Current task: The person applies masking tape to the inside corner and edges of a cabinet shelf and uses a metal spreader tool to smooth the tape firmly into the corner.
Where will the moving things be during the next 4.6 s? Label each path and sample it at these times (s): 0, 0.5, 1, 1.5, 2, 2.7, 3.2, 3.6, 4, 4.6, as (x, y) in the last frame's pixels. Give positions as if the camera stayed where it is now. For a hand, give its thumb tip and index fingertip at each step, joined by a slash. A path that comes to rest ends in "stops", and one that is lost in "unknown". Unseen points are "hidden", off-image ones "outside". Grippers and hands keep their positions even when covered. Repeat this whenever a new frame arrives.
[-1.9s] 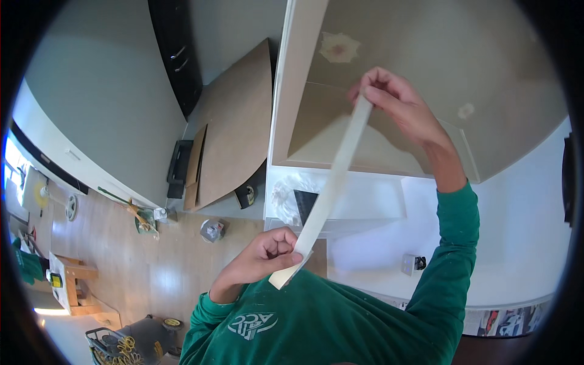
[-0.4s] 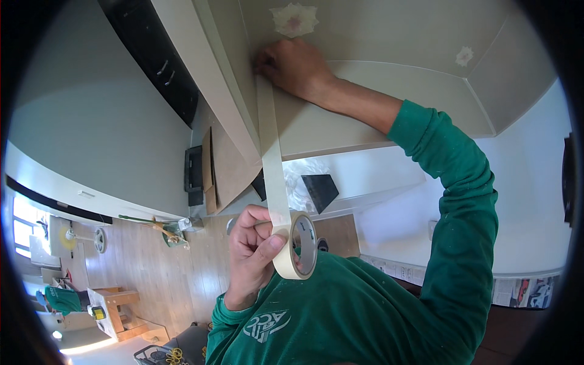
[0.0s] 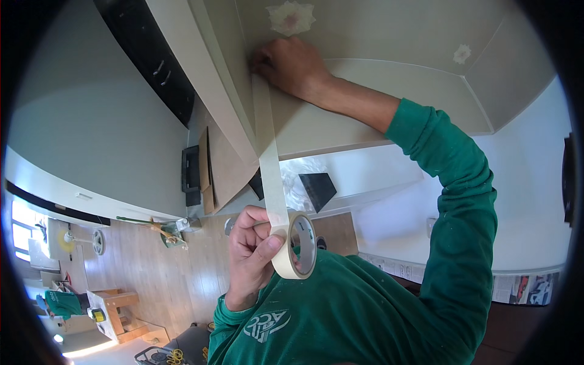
right hand: (262, 66)/(260, 66) (265, 50)/(261, 46) (273, 57)/(268, 47) (268, 64)/(274, 52) (265, 66)/(270, 55) (266, 65)/(269, 55) (265, 66)/(267, 57) (267, 64)/(264, 57) (268, 70)/(261, 67) (271, 69)/(264, 63)

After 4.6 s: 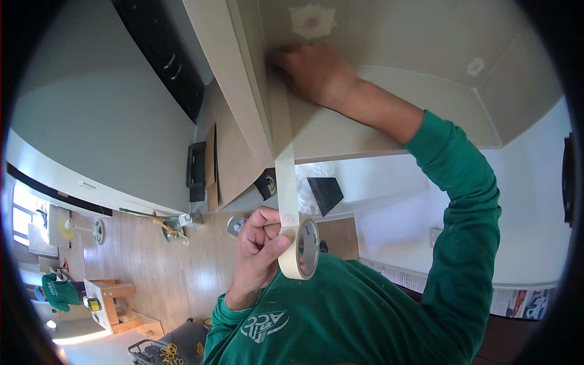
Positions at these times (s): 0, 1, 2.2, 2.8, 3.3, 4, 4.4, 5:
roll of masking tape: (299, 246) (300, 251) (305, 256) (303, 256) (297, 242) (289, 209) stops
left hand: (282, 237)/(284, 220) (276, 236)/(279, 221) (283, 236)/(282, 219) (282, 238)/(281, 221) (291, 226)/(286, 213) (290, 205)/(282, 196) (289, 202)/(281, 186) (286, 165)/(240, 116)

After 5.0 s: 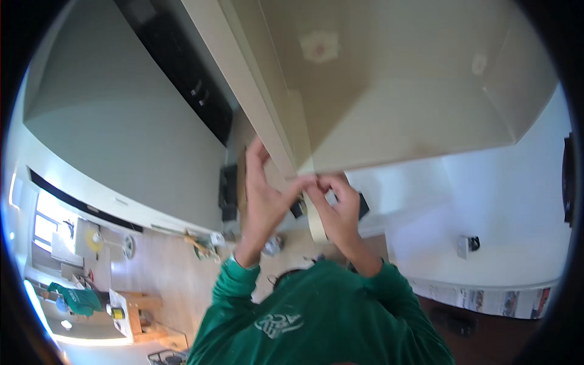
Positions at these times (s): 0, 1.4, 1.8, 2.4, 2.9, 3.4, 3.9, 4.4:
roll of masking tape: (316, 219) (302, 252) (356, 239) (396, 249) (492, 214) (505, 198) (341, 262) (298, 254)
left hand: (310, 178)/(267, 136) (311, 177)/(268, 132) (295, 167)/(261, 138) (348, 226)/(340, 184) (512, 208)/(524, 188) (517, 155)/(513, 153) (329, 252)/(329, 248) (288, 249)/(286, 247)
right hand: (309, 188)/(313, 186) (307, 228)/(309, 222) (346, 241)/(348, 237) (399, 241)/(408, 237) (493, 195)/(523, 180) (528, 164)/(548, 132) (406, 229)/(404, 219) (353, 212)/(363, 193)

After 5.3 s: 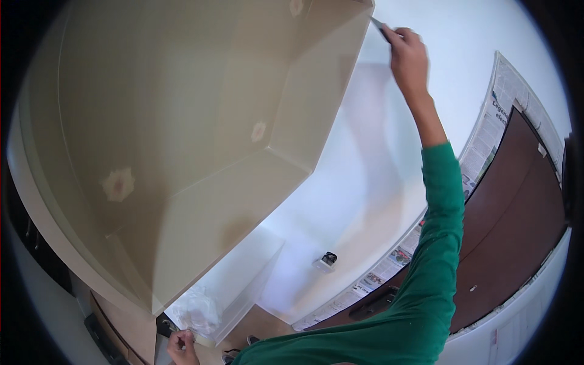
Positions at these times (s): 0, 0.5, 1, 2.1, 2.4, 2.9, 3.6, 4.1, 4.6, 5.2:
roll of masking tape: (203, 345) hidden hidden hidden hidden (211, 340) stops
black metal spreader: (381, 27) (360, 12) (354, 10) (337, 5) outside outside outside outside (369, 31) (352, 24)
left hand: (188, 334)/(188, 333) (188, 334)/(189, 334) (186, 330)/(185, 330) (186, 333)/(185, 332) (187, 331)/(186, 330) (198, 334)/(197, 331) (202, 330)/(202, 328) (201, 329)/(201, 327) (197, 326)/(197, 326) (198, 331)/(200, 331)
right hand: (395, 43)/(387, 28) (369, 22)/(366, 13) (365, 20)/(364, 17) (347, 11)/(346, 9) (348, 2)/outside (363, 0)/(362, 2) outside/(370, 1) (375, 4)/(374, 5) (370, 20)/(376, 24) (360, 15)/(369, 24)

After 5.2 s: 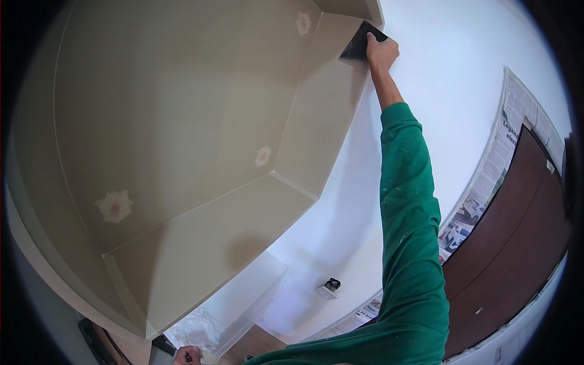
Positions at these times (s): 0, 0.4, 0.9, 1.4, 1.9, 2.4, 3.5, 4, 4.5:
black metal spreader: (360, 43) (361, 43) (381, 20) (370, 18) stops
right hand: (367, 33)/(377, 43) (366, 33)/(375, 42) (382, 23)/(386, 22) (376, 22)/(375, 23) (377, 19)/(377, 21) stops

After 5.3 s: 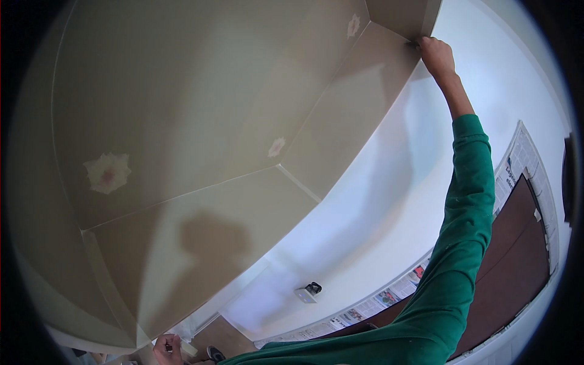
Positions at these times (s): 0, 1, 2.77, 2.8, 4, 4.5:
black metal spreader: (414, 43) (395, 30) (393, 29) (394, 30) (370, 52) (372, 46)
left hand: (175, 340)/(175, 338) (174, 340)/(174, 338) (174, 342)/(174, 341) (174, 341)/(173, 340) (161, 347)/(165, 349) (170, 353)/(171, 356)
right hand: (426, 46)/(424, 47) (405, 34)/(403, 33) (398, 40)/(397, 37) (399, 39)/(398, 37) (381, 49)/(381, 60) (381, 43)/(383, 52)

